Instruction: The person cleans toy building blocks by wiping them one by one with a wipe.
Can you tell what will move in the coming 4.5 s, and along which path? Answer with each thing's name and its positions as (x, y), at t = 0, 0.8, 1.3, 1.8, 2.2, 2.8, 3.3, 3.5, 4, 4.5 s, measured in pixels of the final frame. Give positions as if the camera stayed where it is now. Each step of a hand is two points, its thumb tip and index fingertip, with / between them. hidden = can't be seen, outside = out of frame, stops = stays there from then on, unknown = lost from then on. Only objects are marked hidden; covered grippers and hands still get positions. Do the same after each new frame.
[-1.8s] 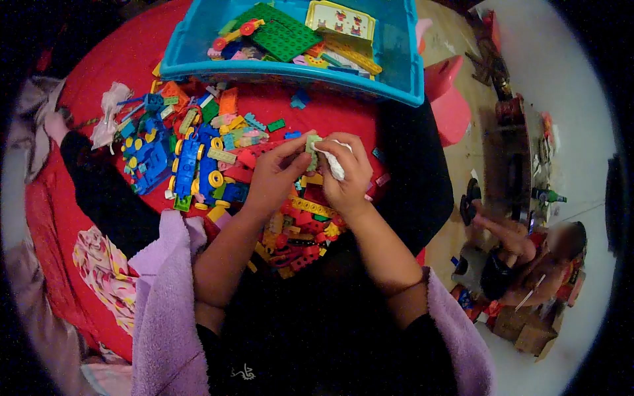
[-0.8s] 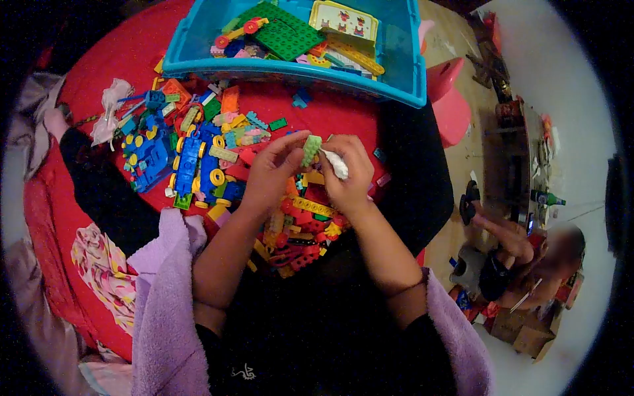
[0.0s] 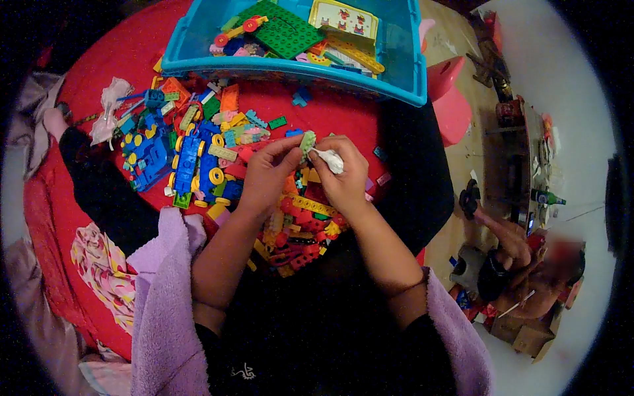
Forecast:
white wipe: (331, 160) (334, 161) (316, 178) (298, 191) (272, 200) (290, 177) (284, 189) (274, 194) (280, 190) (287, 189)
light green brick: (307, 144) (298, 146) (292, 152) (275, 194) (261, 198) (263, 189) (266, 195) (259, 192) (256, 182) (257, 184)
left hand: (302, 153)/(305, 138) (297, 150)/(301, 136) (286, 160)/(290, 144) (267, 193)/(278, 182) (255, 194)/(267, 181) (254, 191)/(262, 165) (265, 200)/(267, 171) (260, 200)/(261, 170) (254, 193)/(254, 166) (248, 183)/(259, 168)
right hand: (313, 152)/(321, 148) (313, 154)/(321, 149) (300, 171)/(304, 162) (273, 187)/(280, 179) (255, 193)/(255, 188) (296, 157)/(299, 158) (269, 180)/(279, 181) (261, 186)/(272, 187) (263, 182)/(272, 183) (270, 190)/(282, 181)

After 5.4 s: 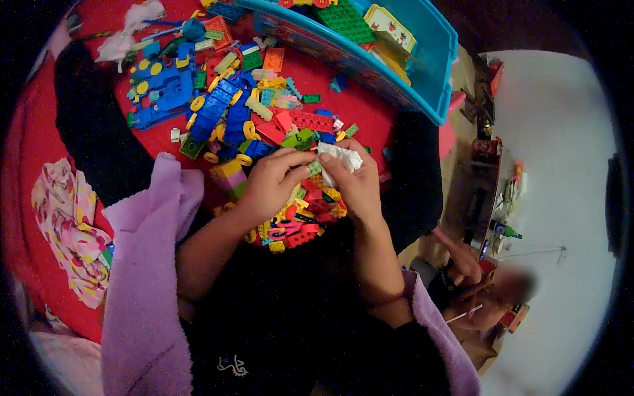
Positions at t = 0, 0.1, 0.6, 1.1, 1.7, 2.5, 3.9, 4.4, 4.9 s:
white wipe: (340, 160) (335, 171) (352, 158) (356, 165) (341, 176) (340, 174) (351, 133) (329, 157) (340, 151)
light green brick: (314, 167) (304, 156) (308, 157) hidden hidden hidden hidden hidden hidden
left hand: (308, 169)/(310, 155) (301, 161)/(304, 149) (305, 158)/(310, 145) (362, 39)/(352, 13) (335, 184)/(343, 142) (324, 194)/(331, 159) (301, 130)/(304, 108) (317, 146)/(329, 123) (319, 144)/(335, 124)
right hand: (322, 157)/(327, 156) (319, 169)/(324, 168) (346, 151)/(351, 150) (361, 157)/(365, 154) (353, 163)/(346, 162) (338, 182)/(338, 163) (344, 137)/(352, 120) (335, 165)/(333, 147) (341, 163)/(345, 141)

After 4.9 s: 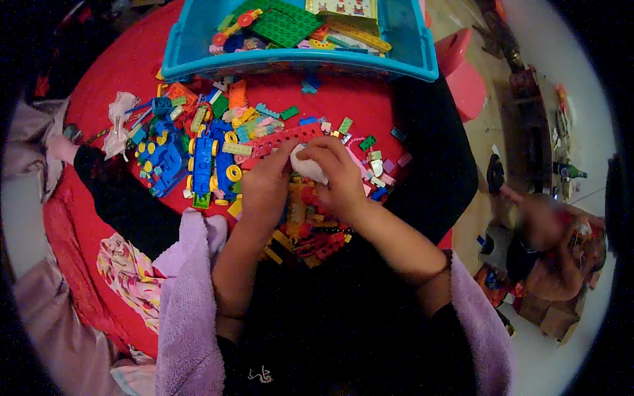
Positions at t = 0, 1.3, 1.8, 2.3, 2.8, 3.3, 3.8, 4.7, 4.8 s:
white wipe: (308, 165) (316, 164) (315, 163) (313, 168) (325, 158) (341, 136) (334, 141) (327, 147) (334, 143)
small red brick: hidden (288, 159) (293, 160) (291, 165) (300, 144) (260, 41) stops
cream brick: (237, 149) (237, 149) (237, 149) (237, 149) (237, 149) (237, 149) (255, 137) (303, 154) (300, 156)
left hand: (290, 165)/(293, 139) (287, 169)/(288, 147) (288, 165)/(288, 144) (294, 176)/(291, 149) (303, 151)/(302, 136) (246, 45)/(232, 30) (253, 151)/(251, 129) (295, 164)/(298, 143) (289, 162)/(295, 143)
right hand: (319, 174)/(303, 155) (322, 174)/(309, 155) (324, 173)/(307, 155) (323, 173)/(306, 159) (315, 167)/(315, 147) (332, 136)/(334, 123) (328, 143)/(329, 130) (328, 154)/(322, 136) (331, 149)/(327, 133)

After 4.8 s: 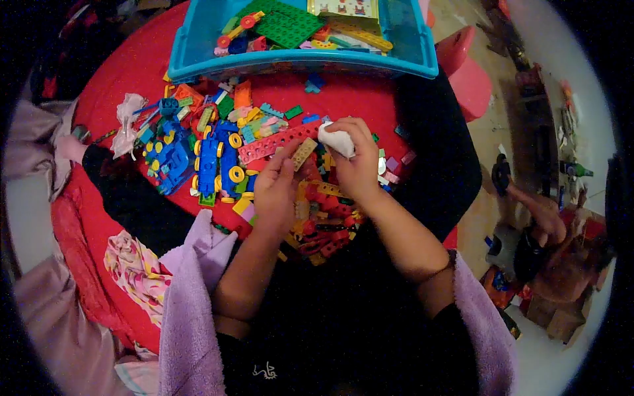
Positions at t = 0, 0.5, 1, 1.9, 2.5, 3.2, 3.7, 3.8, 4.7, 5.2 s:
white wipe: (336, 141) (318, 157) (318, 167) (329, 156) (317, 172) (315, 174) (320, 167) (318, 169) (300, 188) (325, 164)
cream brick: (303, 153) (291, 164) (297, 157) (307, 163) (294, 162) (290, 161) (291, 162) (289, 160) (275, 143) (300, 159)
left hand: (292, 159)/(298, 141) (295, 170)/(293, 151) (300, 166)/(299, 150) (312, 177)/(304, 157) (301, 173)/(292, 158) (294, 170)/(283, 154) (291, 167)/(286, 150) (291, 166)/(287, 150) (275, 148)/(275, 132) (299, 164)/(299, 153)
right hand: (333, 146)/(329, 131) (318, 166)/(311, 151) (319, 173)/(310, 153) (330, 165)/(319, 148) (322, 178)/(309, 160) (319, 181)/(307, 165) (325, 174)/(312, 155) (325, 175)/(311, 158) (307, 197)/(291, 183) (319, 169)/(316, 151)

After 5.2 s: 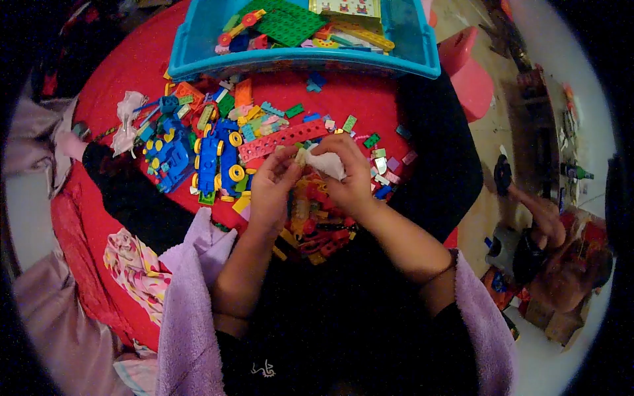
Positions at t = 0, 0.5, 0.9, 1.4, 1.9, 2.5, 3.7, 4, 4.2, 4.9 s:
white wipe: (326, 163) (321, 158) (365, 127) (362, 126) (363, 132) (340, 147) (323, 166) (324, 163) (318, 172) (317, 166)
cream brick: (300, 158) (262, 43) hidden hidden hidden hidden hidden hidden hidden hidden
long red brick: (282, 139) (282, 139) (282, 139) (298, 137) (281, 145) (330, 166) (308, 174) (301, 172) (301, 173) (285, 163)
left hand: (300, 163)/(299, 152) (262, 55)/(254, 39) (294, 136)/(296, 117) (293, 143)/(292, 129) (284, 129)/(280, 108) (312, 162)/(305, 136) (292, 158)/(296, 141) (282, 150)/(289, 136) (284, 150)/(289, 133) (267, 141)/(282, 128)
right hand: (320, 169)/(317, 151) (316, 169)/(309, 151) (352, 125)/(358, 113) (350, 124)/(356, 112) (349, 131)/(357, 117) (333, 149)/(332, 136) (322, 173)/(316, 155) (322, 174)/(315, 150) (314, 177)/(309, 158) (320, 175)/(308, 156)

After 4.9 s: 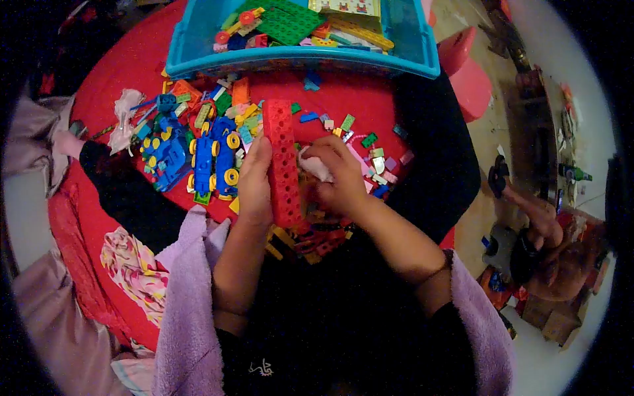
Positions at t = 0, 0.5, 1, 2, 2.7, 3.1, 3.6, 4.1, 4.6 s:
white wipe: (315, 165) (309, 175) (297, 191) (302, 190) (326, 155) (325, 154) (305, 183) (296, 223) (304, 201)
long red brick: (283, 163) (273, 160) (268, 157) (276, 167) (304, 189) (302, 186) (291, 176) (255, 155) (254, 160)
left hand: (264, 140)/(279, 127) (254, 137)/(263, 121) (244, 136)/(260, 122) (252, 145)/(266, 133) (301, 168)/(301, 151) (297, 164)/(300, 151) (279, 150)/(284, 140) (235, 137)/(249, 123) (228, 141)/(245, 124)
right hand: (317, 174)/(306, 155) (315, 180)/(301, 162) (305, 193)/(291, 178) (304, 198)/(292, 182) (333, 162)/(321, 144) (326, 162)/(319, 139) (306, 186)/(298, 175) (294, 229)/(282, 220) (301, 204)/(291, 192)

